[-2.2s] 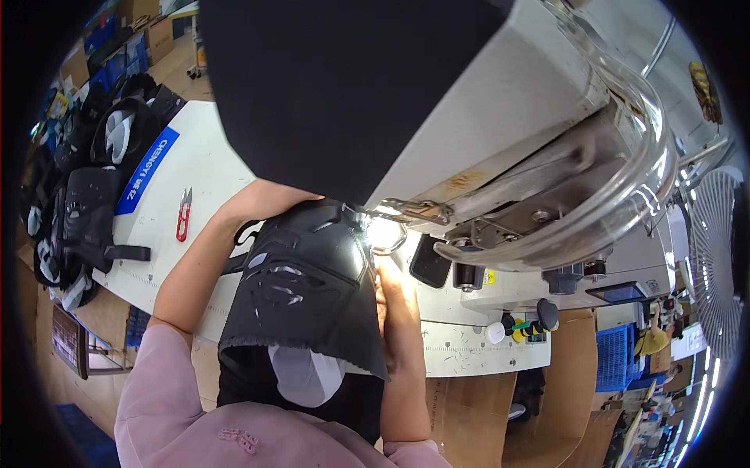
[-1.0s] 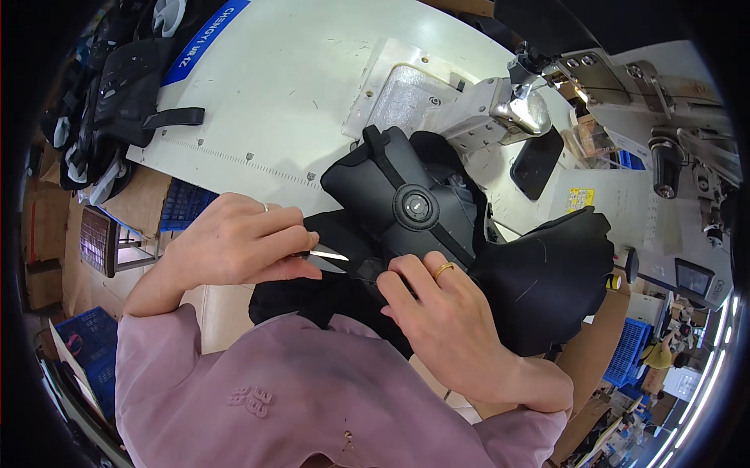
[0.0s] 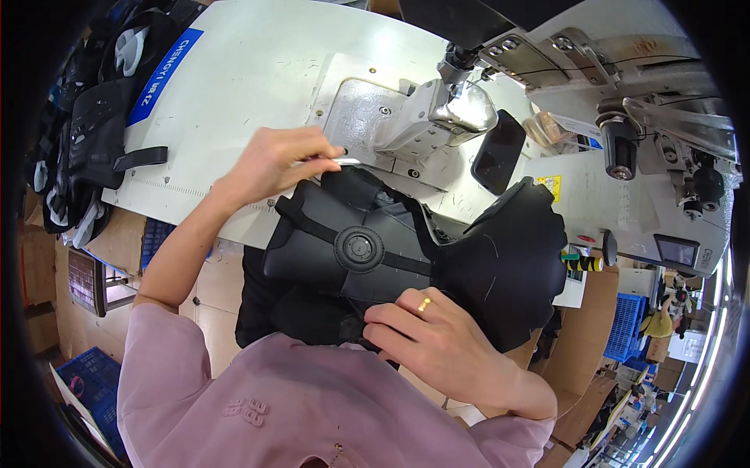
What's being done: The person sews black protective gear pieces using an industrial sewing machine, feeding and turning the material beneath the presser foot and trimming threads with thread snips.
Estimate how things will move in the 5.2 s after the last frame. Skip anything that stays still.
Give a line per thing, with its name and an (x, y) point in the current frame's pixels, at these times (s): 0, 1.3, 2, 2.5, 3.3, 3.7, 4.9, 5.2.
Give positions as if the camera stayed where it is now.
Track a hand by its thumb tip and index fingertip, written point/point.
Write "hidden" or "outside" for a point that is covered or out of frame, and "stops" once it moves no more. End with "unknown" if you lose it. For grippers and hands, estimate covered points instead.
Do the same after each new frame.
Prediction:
red thread snips: (326, 161) (205, 94) stops
black boot upper with strap: (101, 131) (89, 136) (77, 107) (244, 195) (178, 239) (168, 248) (384, 218) (372, 198)
left hand: (334, 172)/(334, 157) (98, 155)/(81, 158) (77, 167)/(62, 159) (163, 260)/(168, 236) (124, 275)/(175, 190) (194, 367)/(172, 162) (393, 138)/(390, 72) (389, 88)/(374, 60)
right hand: (391, 348)/(382, 335) (623, 314)/(624, 289) outside outside (256, 214)/(239, 152) (203, 235)/(186, 184) (417, 164)/(405, 205) (414, 158)/(393, 161)

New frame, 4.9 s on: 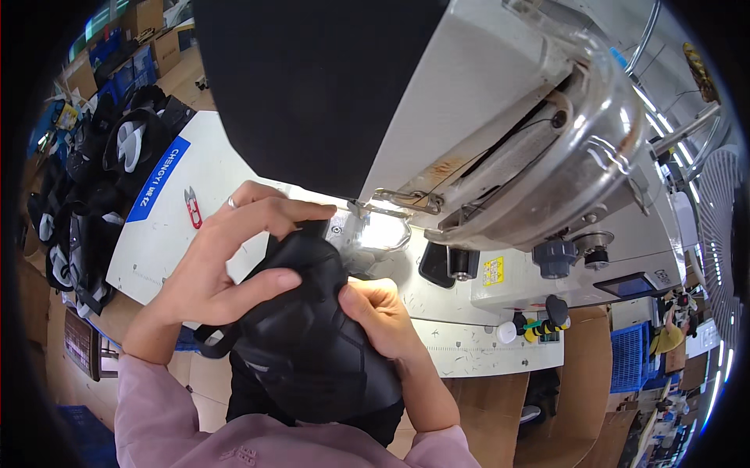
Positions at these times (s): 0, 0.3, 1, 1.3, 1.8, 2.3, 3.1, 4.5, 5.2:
black boot upper with strap: (311, 328) (313, 310) (305, 298) (306, 298) (306, 299) (319, 298) (338, 298) (321, 277) (301, 270)
left hand: (301, 278)/(301, 227) (313, 228)/(308, 200) (329, 208)/(333, 186) (332, 206)/(333, 189) (324, 202)/(329, 189) (328, 193)/(333, 181) (326, 199)/(332, 190) (306, 284)/(283, 236) (280, 243)/(283, 182)
right hand: (340, 285)/(339, 314) (347, 275)/(334, 278) (355, 262)/(350, 255) (354, 265)/(347, 259) (366, 285)/(351, 280) (366, 279)/(371, 275) (388, 275)/(398, 273) (360, 275)/(357, 281) (345, 262)/(343, 274)

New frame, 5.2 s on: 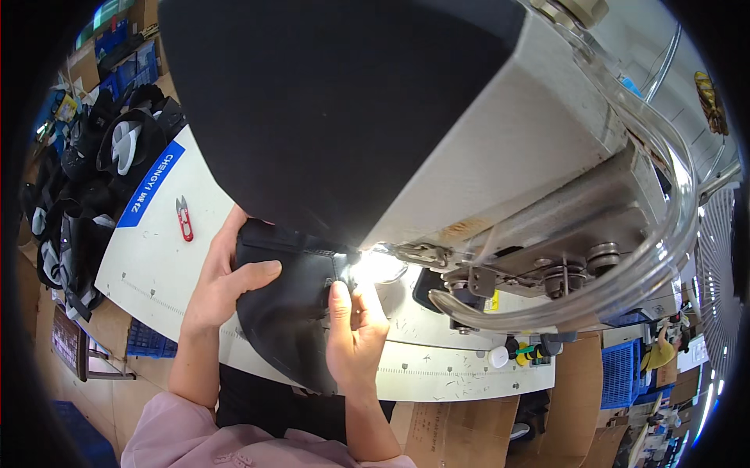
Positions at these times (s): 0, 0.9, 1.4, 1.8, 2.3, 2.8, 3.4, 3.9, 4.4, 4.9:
black boot upper with strap: (293, 298) (316, 313) (330, 312) (321, 302) (312, 299) (304, 294) (282, 278) (284, 279) (295, 287) (323, 297)
left hand: (272, 271)/(277, 205) (301, 318)/(276, 288) (335, 344)/(302, 323) (322, 327)/(296, 299) (300, 288)/(285, 253) (301, 270)/(279, 213) (275, 224)/(285, 211) (284, 220)/(294, 206) (299, 257)/(302, 205) (337, 316)/(333, 298)
right hand: (339, 290)/(336, 301) (366, 295)/(365, 305) (382, 302)/(388, 295) (377, 296)/(382, 297) (361, 292)/(368, 305) (346, 304)/(341, 308) (329, 289)/(329, 282) (330, 291)/(334, 278) (338, 297)/(343, 283) (345, 306)/(341, 303)

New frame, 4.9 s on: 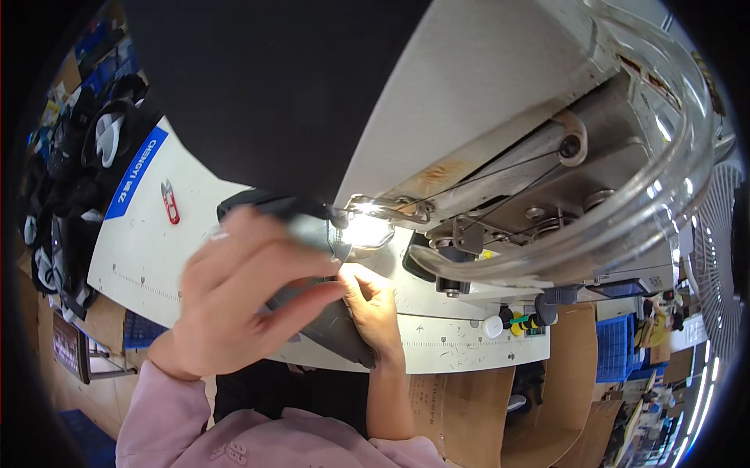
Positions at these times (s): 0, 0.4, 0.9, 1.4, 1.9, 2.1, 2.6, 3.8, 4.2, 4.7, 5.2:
black boot upper with strap: (311, 269) (297, 295) (301, 291) (302, 289) (309, 296) (306, 295) (311, 298) (303, 274) (301, 269) (304, 267) (291, 265)
left hand: (321, 285)/(315, 265) (336, 246)/(311, 211) (324, 229)/(311, 198) (321, 210)/(311, 223) (344, 261)/(307, 254) (342, 264)/(307, 247) (321, 251)/(314, 195) (316, 194)/(325, 183) (322, 190)/(327, 186) (314, 193)/(323, 188) (252, 252)/(268, 243)
right hand: (333, 277)/(329, 274) (338, 287)/(336, 278) (340, 282)/(336, 276) (346, 273)/(350, 264) (352, 314)/(325, 329) (340, 312)/(325, 332) (347, 309)/(329, 330) (346, 276)/(304, 292) (345, 272)/(308, 291) (352, 270)/(312, 284) (342, 261)/(297, 288)

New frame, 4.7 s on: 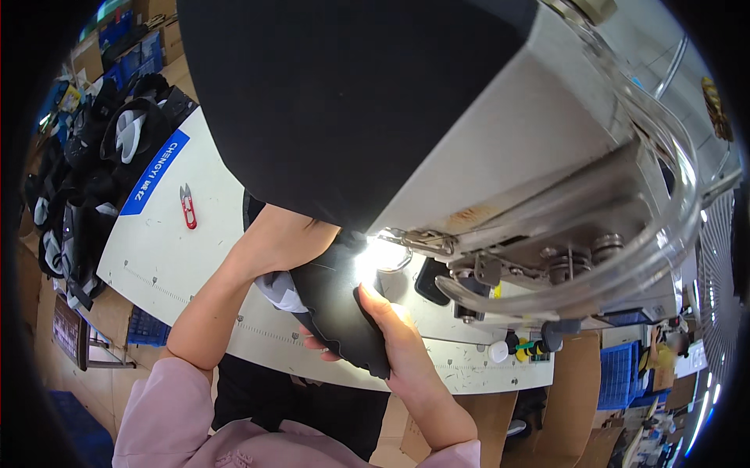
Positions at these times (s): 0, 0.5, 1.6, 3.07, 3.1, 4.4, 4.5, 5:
black boot upper with strap: (322, 284) (308, 282) (269, 311) (309, 288) (308, 291) (305, 296) stops
left hand: (337, 214)/(345, 210) (273, 266)/(290, 260) (231, 287)/(248, 274) (301, 216)/(296, 206) (312, 244)/(305, 233) (351, 244)/(338, 251) (351, 242)/(338, 249) (347, 239)/(338, 243)
right hand: (369, 290)/(327, 301) (359, 281)/(312, 303) (313, 340)/(333, 340) (341, 295)/(346, 290) (338, 297)/(343, 290) (351, 289)/(351, 283) (348, 288)/(348, 282) (352, 280)/(343, 295)

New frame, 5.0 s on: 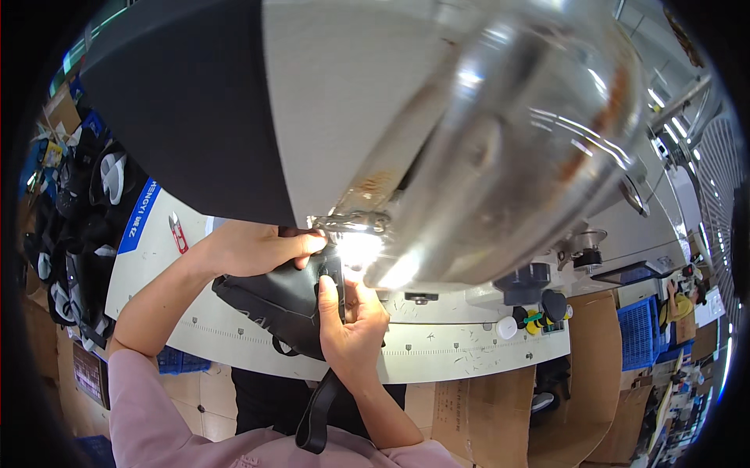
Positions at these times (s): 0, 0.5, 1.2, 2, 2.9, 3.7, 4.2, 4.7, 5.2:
black boot upper with strap: (284, 298) (280, 306) (268, 304) (280, 300) (278, 286) (295, 304) (293, 297) (286, 289) (286, 283)
left hand: (318, 238)/(313, 243) (296, 245)/(305, 242) (265, 195)/(274, 202) (283, 229)/(295, 220) (306, 218)/(303, 230) (335, 263)/(287, 254) (318, 243)/(315, 241) (319, 234)/(318, 231) (318, 210)/(314, 221)
right hand: (329, 277)/(326, 293) (325, 282)/(332, 276) (300, 283)/(322, 273) (325, 285)/(332, 287) (333, 281)/(339, 286) (327, 314)/(342, 313) (339, 302)/(351, 302) (336, 294)/(347, 294) (341, 279)/(352, 287)

